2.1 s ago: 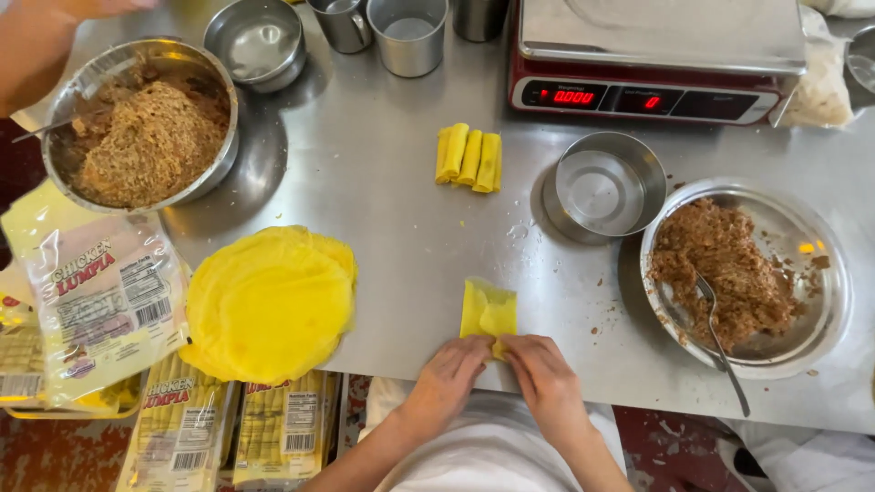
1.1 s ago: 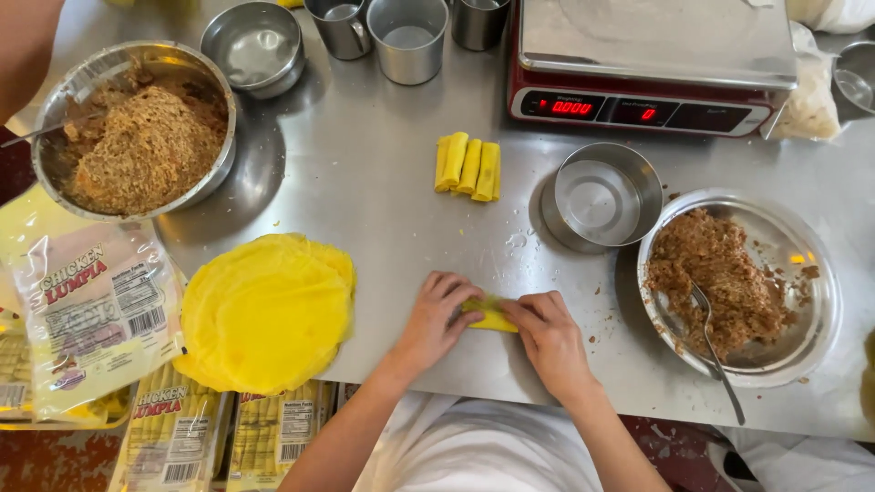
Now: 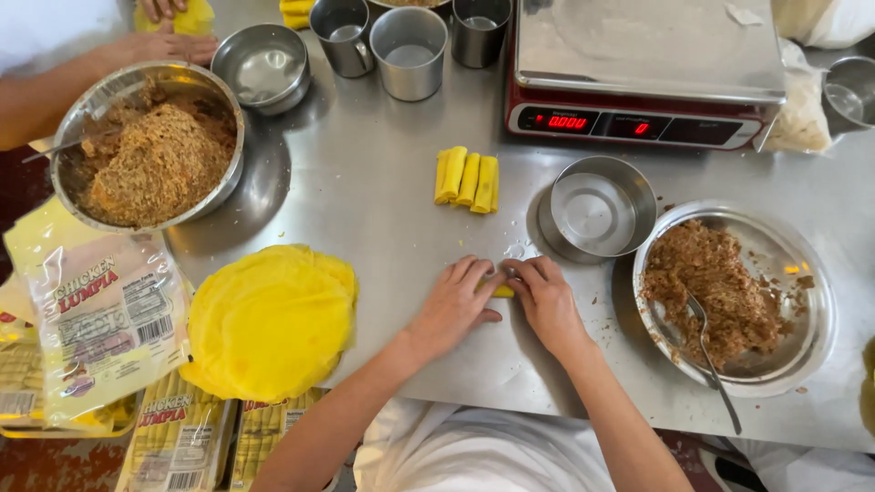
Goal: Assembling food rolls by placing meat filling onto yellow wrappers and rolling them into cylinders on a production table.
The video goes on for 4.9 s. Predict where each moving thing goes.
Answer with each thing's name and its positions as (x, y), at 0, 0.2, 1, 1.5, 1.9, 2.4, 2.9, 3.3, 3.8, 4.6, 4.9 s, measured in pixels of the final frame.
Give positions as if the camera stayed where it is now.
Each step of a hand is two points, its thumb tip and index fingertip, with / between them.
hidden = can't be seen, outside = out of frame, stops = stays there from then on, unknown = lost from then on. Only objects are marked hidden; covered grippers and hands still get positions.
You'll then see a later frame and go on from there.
yellow lumpia wrapper: (498, 290) (495, 277) (481, 173) stops
yellow lumpia wrapper: hidden hidden (277, 315) (335, 335) (488, 305) (494, 323) (492, 334) stops
metal fork: (704, 350) (704, 350) (704, 350) (704, 350) (704, 350) (704, 350) (704, 350) (705, 343) (718, 368) (535, 379) (523, 376)
left hand: (501, 315)/(501, 277) (501, 286)/(495, 270) (347, 310)/(309, 280) (268, 340)/(317, 285) (448, 320)/(467, 303) (472, 390)/(479, 391) (490, 369)/(474, 317) (478, 368)/(459, 308) (472, 363)/(456, 309) (471, 387)/(450, 335) (472, 390)/(449, 337)
right hand: (512, 282)/(506, 266) (523, 279)/(518, 261) (524, 292)/(518, 276) (490, 324)/(487, 280) (536, 300)/(528, 288) (548, 235)/(545, 208) (492, 334)/(495, 286) (694, 363)/(700, 352) (748, 403)/(737, 378) (567, 400)/(544, 382) (552, 386)/(531, 373)

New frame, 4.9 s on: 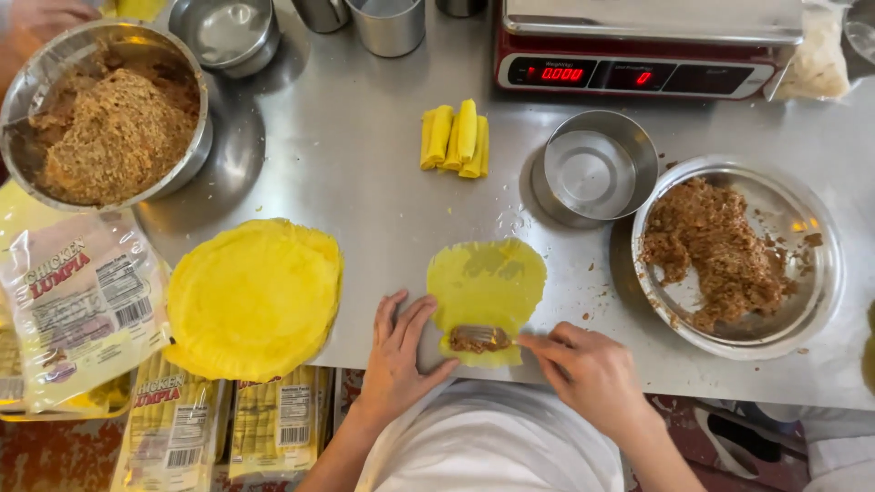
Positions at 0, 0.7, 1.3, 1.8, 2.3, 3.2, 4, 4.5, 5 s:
yellow lumpia wrapper: (485, 297) (483, 293) (482, 282) (486, 266) (495, 271) (483, 288) (482, 282) (486, 266) (484, 250)
metal fork: (511, 340) (708, 296) (700, 309) stops
left hand: (460, 356)/(435, 303) (471, 354)/(464, 351) (460, 328)/(465, 311) (460, 283)/(457, 278) (469, 317)/(472, 305) (467, 328)/(479, 310) (473, 308)/(476, 297) (479, 266)/(481, 239) (471, 263)/(475, 234)
right hand: (543, 349)/(521, 337) (724, 350)/(719, 308) (487, 330)/(484, 312) (470, 309)/(471, 290) (487, 322)/(478, 305) (500, 319)/(491, 307) (489, 305)/(488, 299) (492, 284)/(490, 259) (504, 263)/(498, 238)

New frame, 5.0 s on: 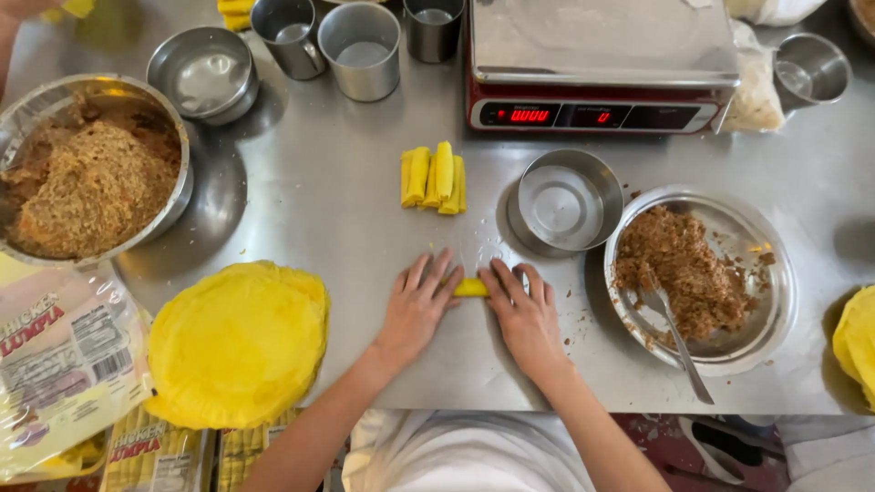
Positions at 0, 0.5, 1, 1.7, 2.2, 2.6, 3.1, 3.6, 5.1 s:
yellow lumpia wrapper: (470, 287) (470, 321) (426, 188) (431, 176) stops
yellow lumpia wrapper: hidden hidden hidden (244, 339) (255, 345) (366, 331) (401, 366) (409, 364) outside
yellow lumpia wrapper: hidden hidden hidden hidden hidden hidden (365, 310) (400, 315) (245, 337)
left hand: (459, 301)/(461, 273) (465, 328)/(463, 302) (435, 185)/(425, 176) (311, 332)/(299, 326) (280, 341)/(282, 339) (369, 342)/(357, 340) (399, 351)/(375, 313) (382, 349)/(393, 337) (117, 477)/(113, 460)
right hand: (491, 300)/(483, 276) (489, 314)/(484, 307) (486, 312)/(478, 293) (490, 314)/(484, 296) (474, 321)/(466, 305) (446, 322)/(438, 306) (424, 345)/(412, 346) (441, 335)/(425, 332) (296, 381)/(278, 308)

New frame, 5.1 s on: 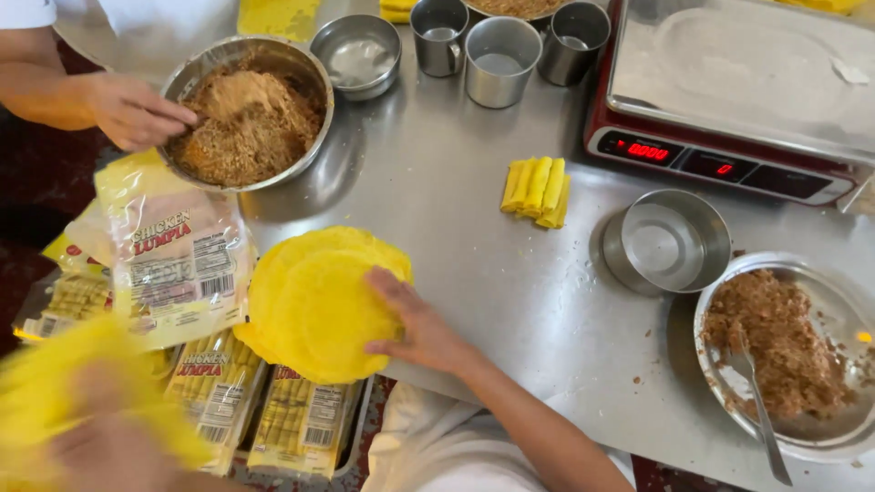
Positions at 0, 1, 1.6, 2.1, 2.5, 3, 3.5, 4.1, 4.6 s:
yellow lumpia wrapper: (89, 403) (533, 341) stops
metal fork: (759, 403) (759, 403) (759, 403) (764, 392) (773, 398) (768, 411) (626, 406) (588, 399) (764, 399)
left hand: (188, 403)/(187, 388) (520, 390)/(530, 358) (500, 384)/(486, 325) (500, 385)/(492, 329) (500, 385)/(492, 330) (500, 386)/(491, 331) (488, 377)/(487, 332) (486, 380)/(490, 333) (502, 398)/(499, 392)
right hand: (370, 355)/(368, 283) (588, 302)/(606, 264) (561, 355)/(558, 328) (787, 428)/(784, 405) (805, 430)/(788, 404) (787, 444)/(785, 420) (644, 431)/(632, 404) (603, 407)/(587, 395) (779, 425)/(773, 401)

